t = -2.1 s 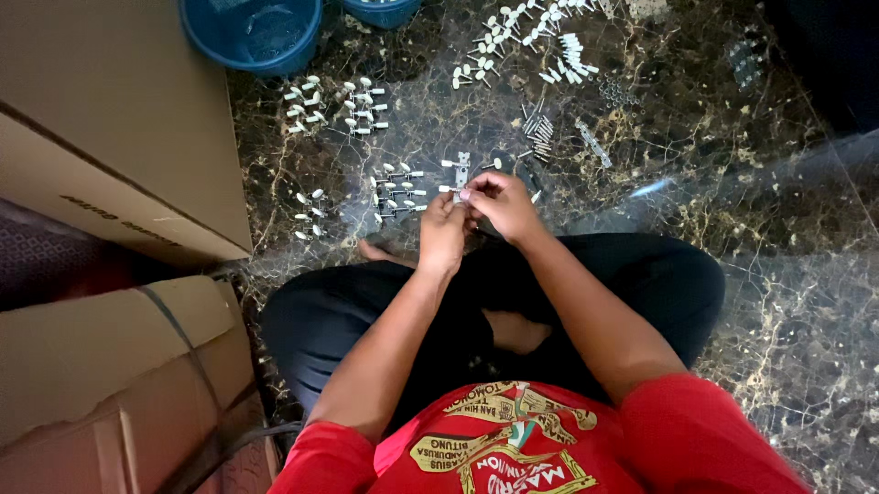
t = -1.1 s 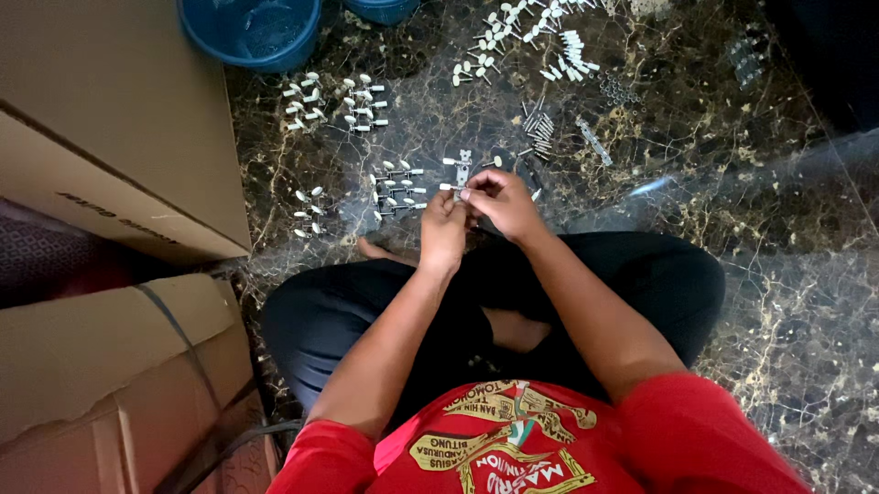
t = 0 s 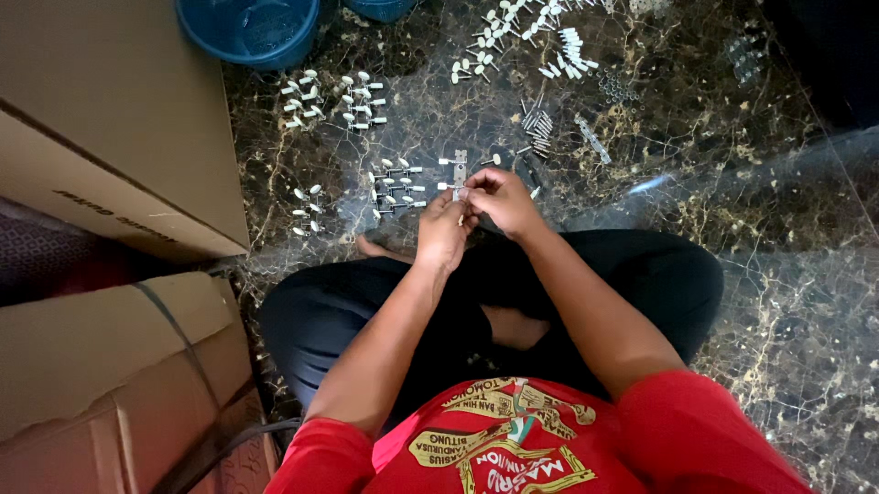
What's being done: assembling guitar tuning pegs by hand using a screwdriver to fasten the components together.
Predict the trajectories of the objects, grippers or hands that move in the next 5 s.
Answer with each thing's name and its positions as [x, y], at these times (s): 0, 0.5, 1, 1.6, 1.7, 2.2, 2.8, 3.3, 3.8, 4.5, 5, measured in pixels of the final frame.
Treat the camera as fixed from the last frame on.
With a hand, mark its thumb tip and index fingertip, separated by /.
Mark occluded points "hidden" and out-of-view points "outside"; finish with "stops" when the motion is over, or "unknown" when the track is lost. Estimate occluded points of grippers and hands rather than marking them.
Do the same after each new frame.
black-handled screwdriver: hidden [481, 229] [486, 217] [492, 201] [487, 208] [483, 212] [484, 212] [488, 207] [482, 211] [478, 207] [471, 214]
left hand: [464, 200]/[464, 192] [463, 202]/[465, 190] [459, 201]/[458, 185] [456, 199]/[460, 186] [454, 202]/[454, 189] [458, 200]/[460, 185] [456, 199]/[457, 184] [452, 201]/[448, 186] [451, 206]/[441, 190] [448, 204]/[441, 191] [441, 203]/[442, 192]
right hand: [466, 194]/[464, 187] [486, 165]/[487, 167] [474, 226]/[476, 215] [502, 223]/[482, 198] [494, 229]/[477, 204] [488, 232]/[473, 208] [490, 233]/[473, 210] [499, 225]/[502, 217] [489, 217]/[494, 218] [493, 222]/[488, 210] [470, 235]/[490, 192]

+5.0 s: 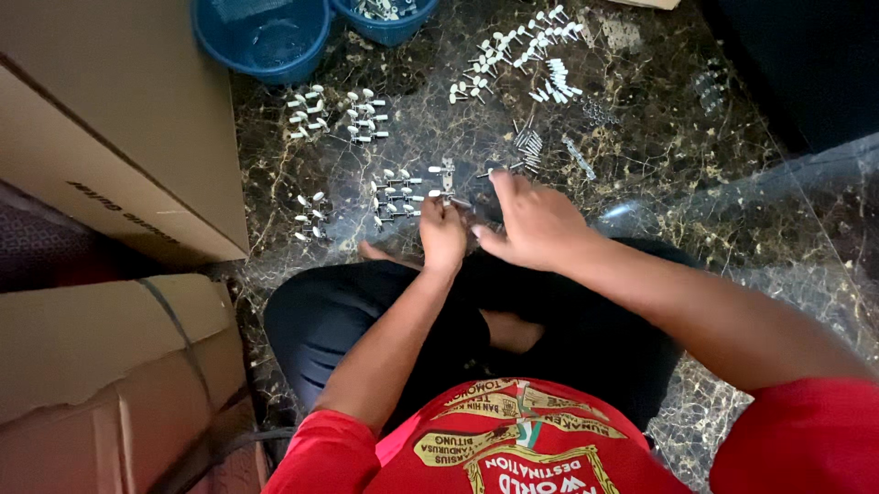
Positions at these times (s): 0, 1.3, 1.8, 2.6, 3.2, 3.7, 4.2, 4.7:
left hand: [442, 207]/[442, 197] [445, 203]/[440, 185] [445, 207]/[450, 195] [444, 205]/[433, 189] [443, 206]/[440, 193] [444, 205]/[437, 192] [460, 216]/[469, 208] [460, 215]/[463, 208]
right hand: [478, 226]/[496, 187] [489, 217]/[498, 193] [486, 200]/[496, 205] [498, 221]/[496, 202] [501, 208]/[505, 203] [494, 207]/[508, 212] [504, 213]/[506, 195] [511, 216]/[511, 213]

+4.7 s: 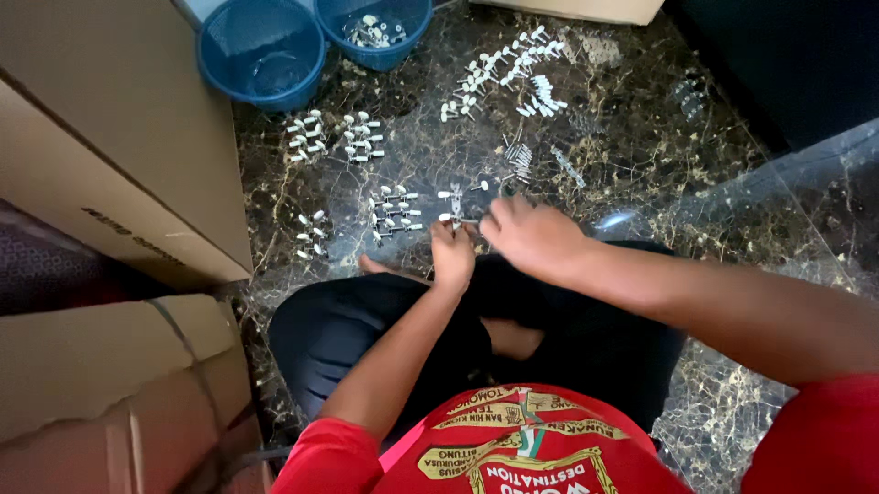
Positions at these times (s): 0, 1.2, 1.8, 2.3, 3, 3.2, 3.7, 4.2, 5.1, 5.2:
metal tuner plate with white pegs: [456, 206] [431, 193] [442, 188] [455, 182] [462, 194] [460, 193] [456, 180] [458, 178] [489, 178] [489, 182]
black-handled screwdriver: [483, 224] [495, 207] [489, 209] stops
tuning key with white oval knob: hidden hidden hidden hidden hidden hidden hidden [480, 131] [488, 185] [494, 185]
left hand: [456, 230]/[458, 223] [436, 209]/[437, 201] [455, 208]/[445, 188] [464, 204]/[461, 191] [462, 210]/[464, 202] [465, 212]/[466, 200] [461, 197]/[454, 185] [458, 198]/[455, 177] [490, 214]/[470, 173] [495, 220]/[472, 175]
right hand: [503, 226]/[502, 223] [505, 230]/[506, 214] [460, 230]/[468, 220] [537, 148]/[539, 141] [513, 130]/[515, 136] [506, 133]/[508, 137] [465, 122]/[467, 120] [486, 139]/[485, 136] [489, 198]/[493, 192] [492, 196]/[494, 192]

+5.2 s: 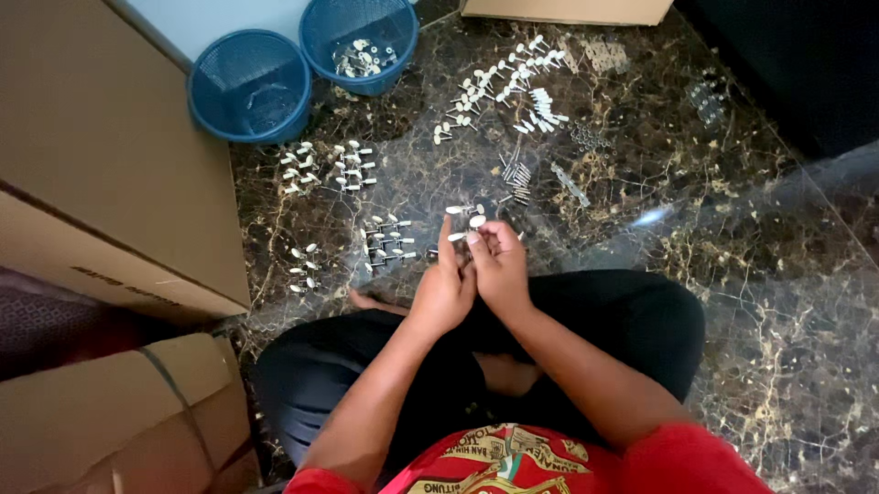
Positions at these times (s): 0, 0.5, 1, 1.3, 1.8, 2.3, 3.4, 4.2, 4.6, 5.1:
metal tuner plate with white pegs: [466, 226] [454, 230] [454, 240] [464, 256] [485, 237] [484, 227] [472, 226] [472, 226] [460, 236] [469, 226]
tuning key with white oval knob: [477, 224] [464, 241] [465, 248] [470, 254] [481, 263] [476, 264] [465, 259] [462, 262] [460, 253] [463, 264]
left hand: [472, 267]/[448, 219] [459, 252]/[461, 226] [457, 254]/[454, 247] [458, 257]/[441, 264] [484, 272]/[476, 268] [476, 273]/[469, 263] [468, 263]/[463, 254] [464, 265]/[458, 253] [463, 254]/[460, 244] [464, 263]/[467, 246]
right hand: [474, 235]/[477, 230] [463, 250]/[467, 243] [459, 260]/[459, 237] [458, 267]/[451, 257] [483, 242]/[476, 235] [487, 233]/[477, 225] [470, 269]/[466, 231] [471, 269]/[461, 230] [469, 279]/[448, 238] [470, 268]/[461, 235]

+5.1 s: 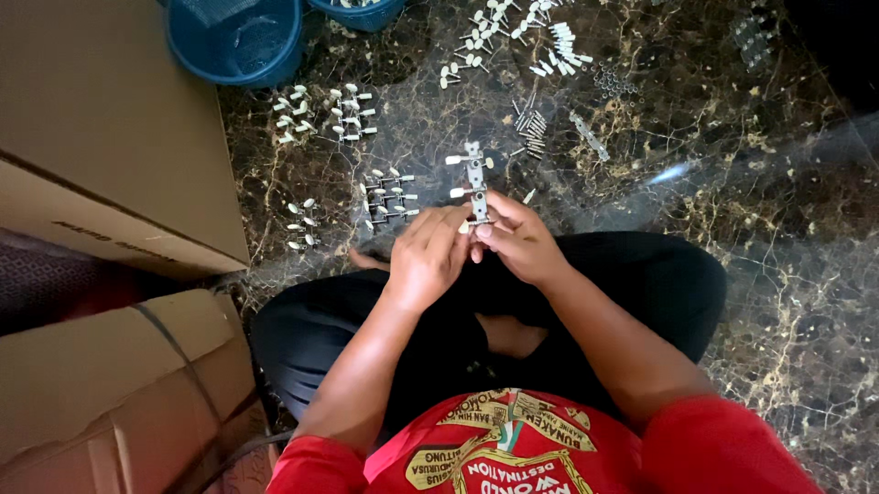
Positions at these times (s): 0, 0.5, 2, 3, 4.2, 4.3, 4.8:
metal tuner plate with white pegs: [477, 184] [475, 194] [417, 188] [406, 183] [419, 187] stops
tuning key with white oval knob: [468, 226] [466, 238] [401, 194] [391, 186] [403, 191] stops
left hand: [470, 225]/[474, 207] [429, 224]/[443, 186] [406, 197]/[408, 187] [400, 192]/[396, 184] [414, 195]/[413, 184] stops
right hand: [477, 230]/[468, 194] [482, 238]/[476, 201] [487, 185]/[497, 188] [518, 156]/[521, 157] [446, 212]/[444, 206] [447, 210]/[444, 207] [443, 216]/[439, 211]

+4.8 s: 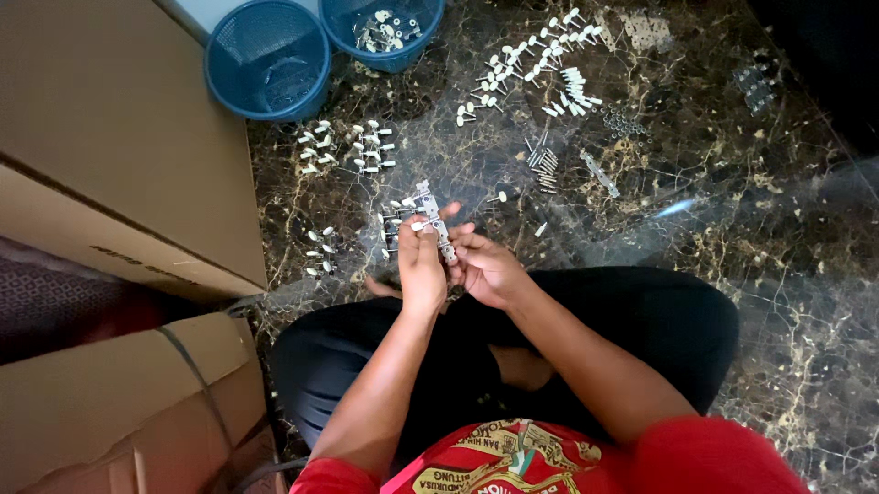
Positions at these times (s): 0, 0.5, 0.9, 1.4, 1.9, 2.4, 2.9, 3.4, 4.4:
metal tuner plate with white pegs: [435, 222] [436, 222] [432, 229] [443, 232] [454, 218] [456, 221] [456, 225] [457, 224] [449, 224]
tuning key with white oval knob: [422, 225] [422, 228] [413, 228] [427, 229] [439, 219] [441, 224] [442, 228] [441, 225] [434, 226]
left hand: [430, 229]/[427, 220] [429, 229]/[426, 223] [423, 230]/[420, 224] [435, 231]/[434, 224] [447, 222]/[446, 223] [448, 228]/[445, 219] [449, 231]/[450, 224] [447, 229]/[446, 221] [441, 229]/[440, 222]
right hand: [456, 249]/[452, 244] [451, 246]/[453, 244] [488, 221]/[488, 216] [657, 127]/[648, 127] [593, 110]/[594, 115] [588, 123]/[594, 127] [551, 173]/[559, 174] [519, 220]/[525, 229] [520, 215]/[523, 212]

